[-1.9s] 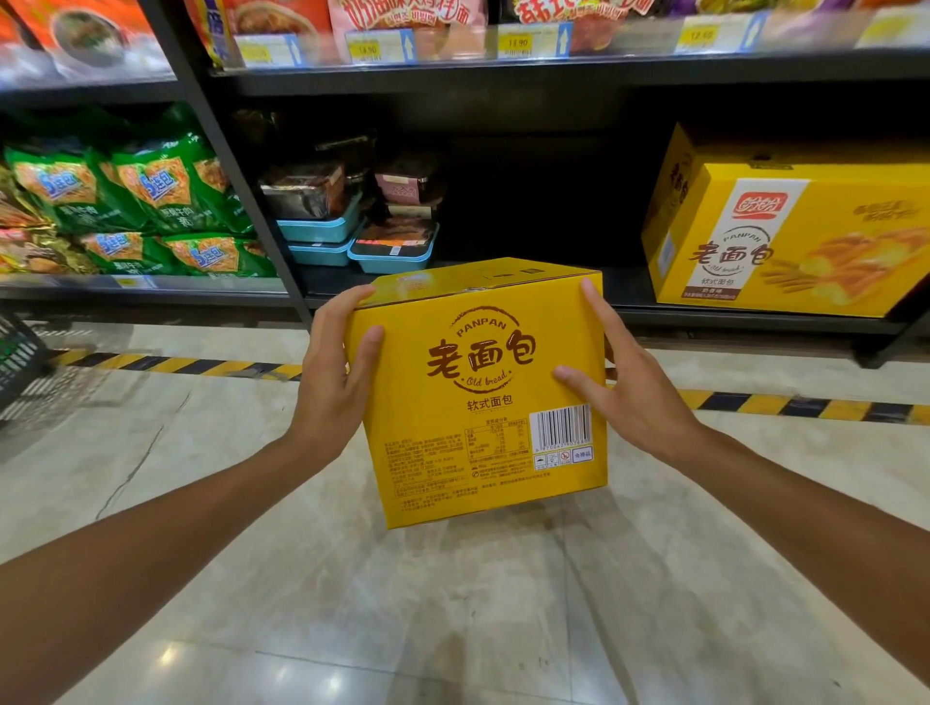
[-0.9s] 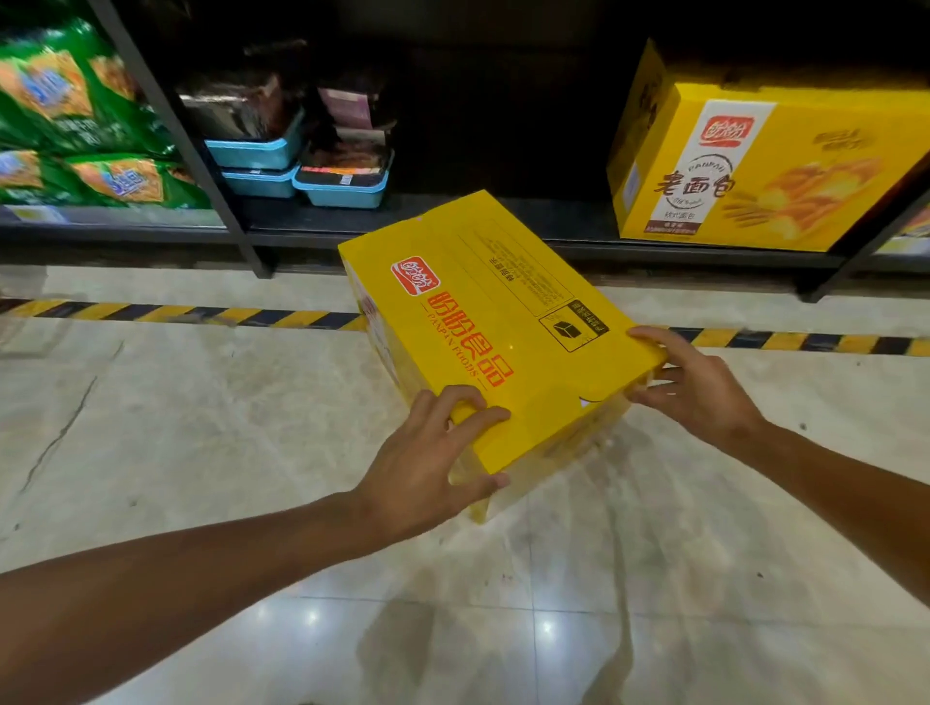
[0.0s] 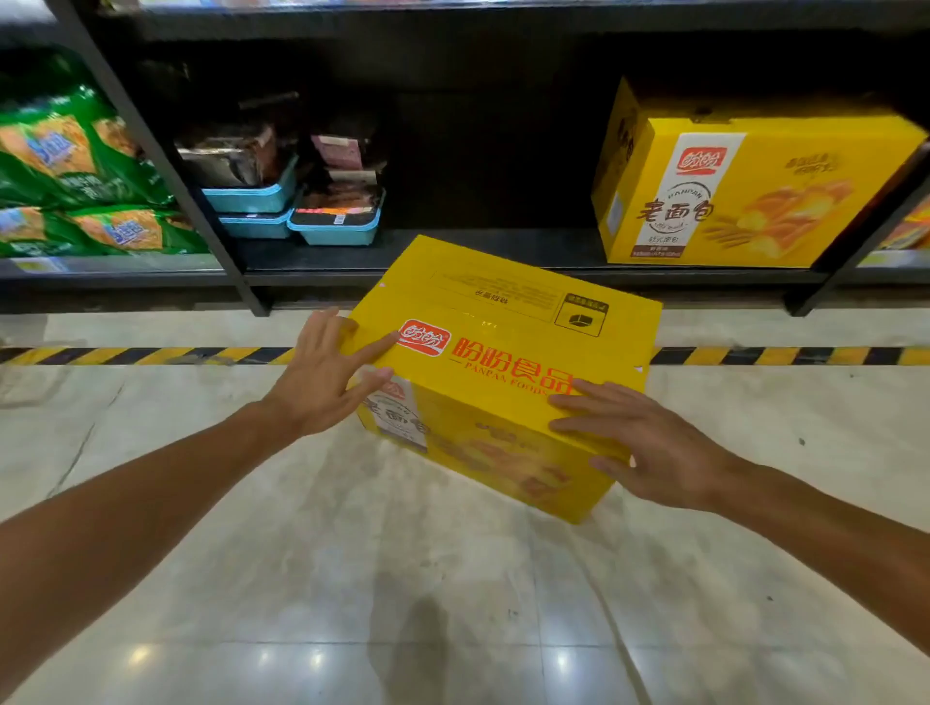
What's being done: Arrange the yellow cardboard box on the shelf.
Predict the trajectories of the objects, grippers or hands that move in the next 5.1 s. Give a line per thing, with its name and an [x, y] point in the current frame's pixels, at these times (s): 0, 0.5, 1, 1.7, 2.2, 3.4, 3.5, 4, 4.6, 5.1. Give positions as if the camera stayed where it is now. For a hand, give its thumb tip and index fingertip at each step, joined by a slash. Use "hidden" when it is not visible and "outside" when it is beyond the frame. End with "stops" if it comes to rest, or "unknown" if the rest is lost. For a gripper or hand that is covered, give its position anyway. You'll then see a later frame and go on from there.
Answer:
yellow cardboard bread box: [501, 371] [506, 375] [483, 379] [472, 390] [509, 346] [531, 331] [532, 331] [523, 354] [465, 369] [469, 354]
left hand: [385, 371]/[396, 335] [398, 329]/[396, 304] [346, 364]/[349, 353] [380, 470]/[375, 376] [423, 305]/[378, 223] [465, 347]/[432, 244] [466, 346]/[433, 243] [452, 417]/[389, 282] [361, 449]/[324, 399] [438, 438]/[358, 397]
right hand: [587, 460]/[553, 422] [568, 430]/[565, 376] [561, 397]/[576, 328] [524, 523]/[557, 395] [612, 311]/[653, 240] [591, 329]/[648, 227] [591, 329]/[647, 229] [611, 386]/[652, 265] [562, 413]/[558, 373] [556, 272]/[581, 258]

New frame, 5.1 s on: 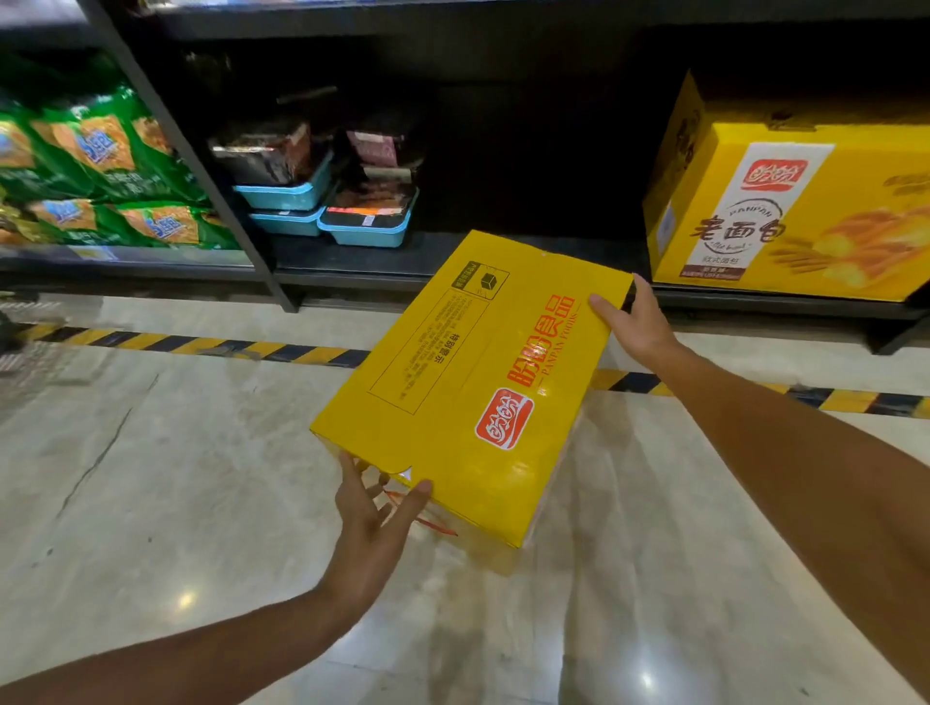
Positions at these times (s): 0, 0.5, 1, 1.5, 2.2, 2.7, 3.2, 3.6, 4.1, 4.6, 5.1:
yellow cardboard bread box: [480, 385] [507, 388] [501, 399] [500, 395] [530, 252] [523, 230] [524, 210] [540, 196] [546, 179] [532, 180] [532, 180]
left hand: [430, 484]/[354, 428] [359, 393]/[343, 362] [432, 454]/[367, 364] [415, 483]/[357, 373] [387, 321]/[356, 188] [410, 248]/[396, 163] [446, 251]/[434, 184] [477, 232]/[462, 152] [478, 230]/[472, 131] [514, 201]/[524, 108] [757, 176]/[743, 111]
right hand: [586, 298]/[618, 280] [630, 360]/[679, 356] [621, 424]/[636, 350] [624, 440]/[640, 348] [657, 337]/[726, 242] [627, 248]/[698, 191] [589, 273]/[627, 196] [608, 246]/[640, 155] [624, 235]/[635, 137] [726, 268]/[707, 207] outside

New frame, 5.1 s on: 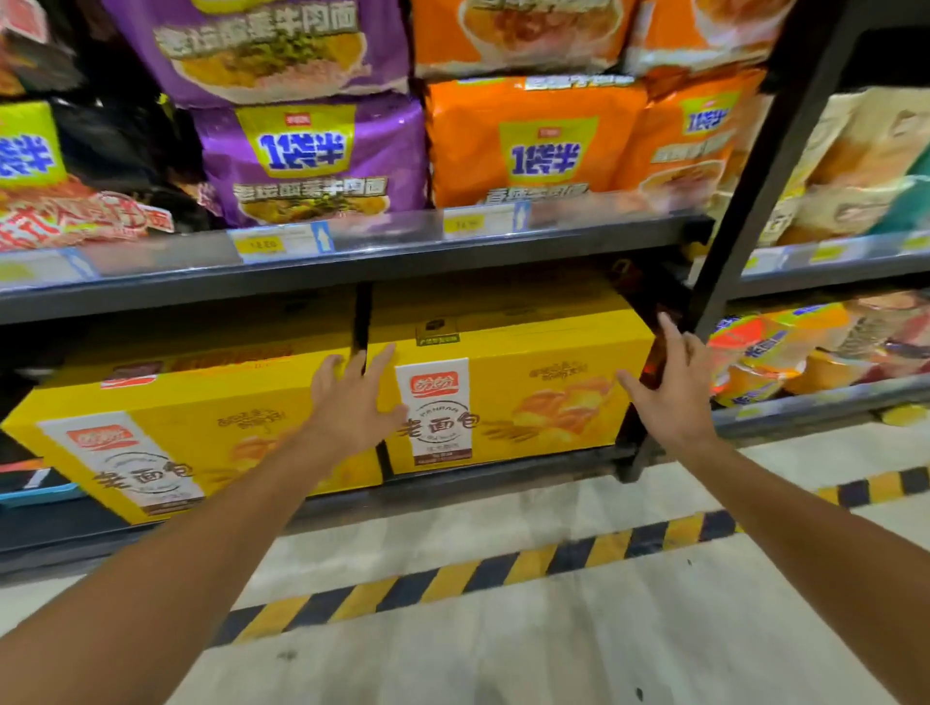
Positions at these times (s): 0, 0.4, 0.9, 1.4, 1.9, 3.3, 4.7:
yellow cardboard bread box: [506, 375] [512, 377] [524, 422] [529, 544] outside [450, 613] [457, 665]
left hand: [409, 399]/[383, 338] [421, 422]/[392, 346] [413, 497]/[375, 422] [324, 545]/[300, 483] outside/[214, 641] [257, 622]/[257, 558] outside/[264, 646]
right hand: [619, 371]/[661, 318] [589, 366]/[622, 322] [629, 427]/[662, 403] [684, 526]/[716, 507] [616, 619]/[658, 624] [577, 575]/[606, 506] [603, 669]/[610, 601]

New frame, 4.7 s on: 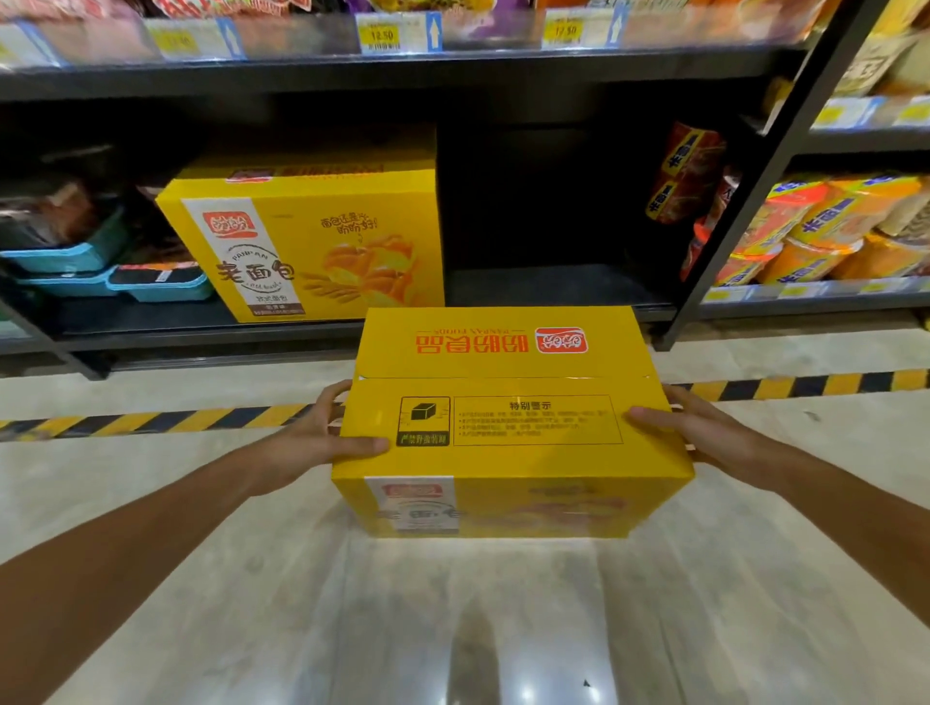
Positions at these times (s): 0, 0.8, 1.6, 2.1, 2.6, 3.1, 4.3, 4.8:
yellow cardboard bread box: [509, 422] [508, 422] [511, 425] [512, 395] [508, 384] [504, 425] [510, 414] [511, 428]
left hand: [389, 450]/[364, 383] [402, 418]/[376, 361] [381, 485]/[370, 431] [372, 397]/[350, 366] [378, 403]/[356, 364] [389, 496]/[361, 399] [376, 343]/[361, 335] [387, 393]/[365, 360]
right hand: [632, 411]/[640, 386] [620, 392]/[635, 360] [641, 474]/[642, 421] [658, 390]/[671, 343] [648, 386]/[645, 378] [636, 464]/[642, 402] [645, 330]/[661, 330] [649, 390]/[671, 364]

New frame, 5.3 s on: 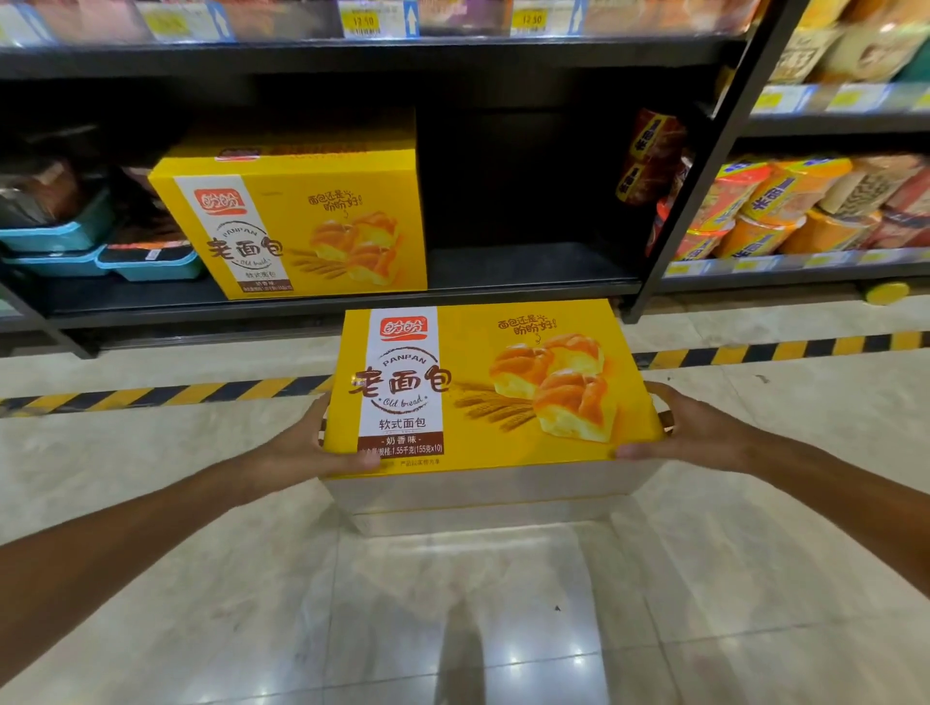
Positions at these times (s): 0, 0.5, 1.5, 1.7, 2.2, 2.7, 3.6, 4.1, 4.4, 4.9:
yellow cardboard bread box: [490, 410] [493, 399] [439, 385] [412, 377] [398, 388] [388, 412] [386, 409] [422, 393] [439, 388] [474, 381]
left hand: [390, 455]/[361, 390] [383, 363]/[363, 352] [283, 371]/[273, 389] [327, 362]/[259, 368] [436, 525]/[336, 435] [343, 537]/[295, 429] [333, 515]/[281, 420] [446, 543]/[388, 447] [307, 353]/[305, 339] [340, 428]/[333, 408]
right hand: [615, 452]/[623, 383] [585, 356]/[603, 340] [533, 495]/[567, 382] [489, 527]/[525, 404] [508, 389]/[528, 346] [500, 431]/[509, 414] [496, 410]/[507, 392] [566, 385]/[567, 362] [454, 474]/[455, 398] [598, 431]/[558, 389]

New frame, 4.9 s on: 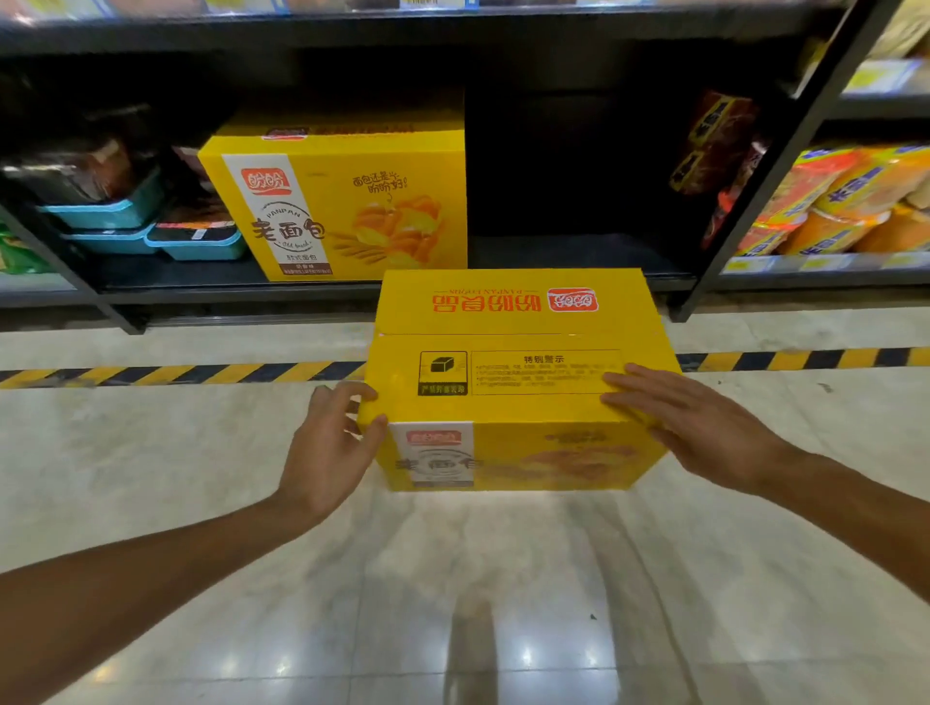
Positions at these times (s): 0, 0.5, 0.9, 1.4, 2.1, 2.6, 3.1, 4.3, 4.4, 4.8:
yellow cardboard bread box: [520, 375] [549, 384] [548, 400] [567, 420] [596, 401] [567, 402] [528, 364] [547, 359] stops
left hand: [380, 416]/[374, 396] [400, 337]/[402, 308] [410, 382]/[410, 354] [458, 450]/[478, 375] [508, 376]/[518, 315] [457, 428]/[476, 367] [381, 369]/[382, 322] [450, 419]/[409, 318] [454, 416]/[395, 323] [464, 408]/[429, 319]
right hand: [651, 435]/[610, 388] [541, 482]/[541, 423] [520, 538]/[520, 447] [597, 563]/[620, 450] [685, 462]/[694, 387] [593, 526]/[618, 442] [479, 527]/[474, 436] [653, 411]/[671, 324] [649, 412]/[667, 322] [653, 402]/[674, 317]

